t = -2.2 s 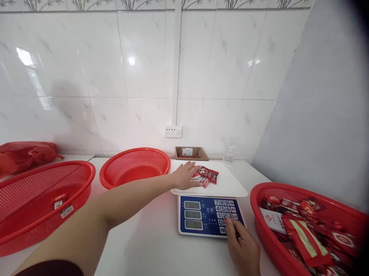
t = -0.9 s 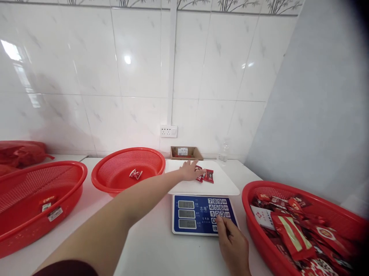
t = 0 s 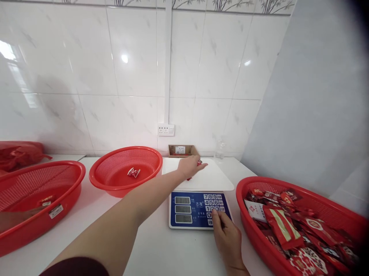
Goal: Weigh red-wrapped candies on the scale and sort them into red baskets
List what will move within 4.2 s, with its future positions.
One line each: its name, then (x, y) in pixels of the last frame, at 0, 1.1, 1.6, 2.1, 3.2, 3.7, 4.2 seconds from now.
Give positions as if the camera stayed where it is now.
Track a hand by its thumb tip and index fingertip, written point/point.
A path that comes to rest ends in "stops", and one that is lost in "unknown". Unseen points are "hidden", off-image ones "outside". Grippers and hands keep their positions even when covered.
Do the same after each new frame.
small red wrapped candy: (199, 163) (148, 168) stops
red candy with white label: (189, 179) (186, 177) hidden hidden (142, 180) stops
red packet with yellow stripes: (284, 227) (284, 227) (284, 227) (284, 227) hidden hidden (297, 236)
left hand: (207, 165)/(198, 164) (187, 179)/(191, 175) (169, 165)/(170, 164) (146, 168)/(147, 164) outside outside outside

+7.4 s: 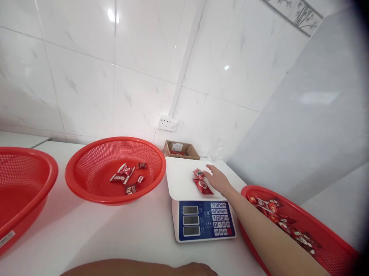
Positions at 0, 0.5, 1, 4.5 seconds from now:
red packet with yellow stripes: hidden hidden outside (222, 183)
right hand: (204, 170)/(204, 166) (196, 176)/(197, 168) (298, 252)/(296, 240) unknown

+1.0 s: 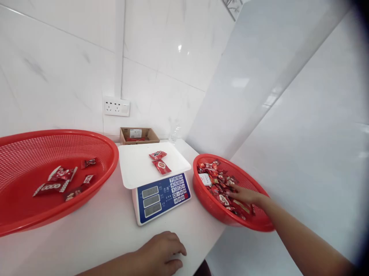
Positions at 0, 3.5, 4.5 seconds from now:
red packet with yellow stripes: (242, 205) (177, 160) (177, 160)

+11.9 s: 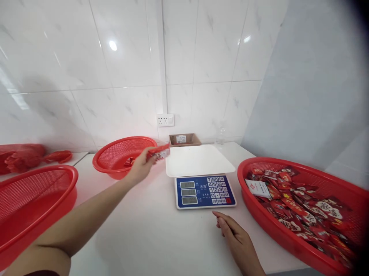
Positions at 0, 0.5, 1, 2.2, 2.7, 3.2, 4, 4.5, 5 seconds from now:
red candy with white spots: (219, 223) (220, 219) (221, 214) (190, 152) stops
left hand: (155, 156)/(157, 151) (149, 167)/(147, 155) (217, 218)/(221, 205) (169, 212)/(179, 201) unknown
right hand: (219, 219)/(213, 212) (219, 220)/(213, 212) (215, 215)/(222, 196) (287, 187)/(288, 179) unknown

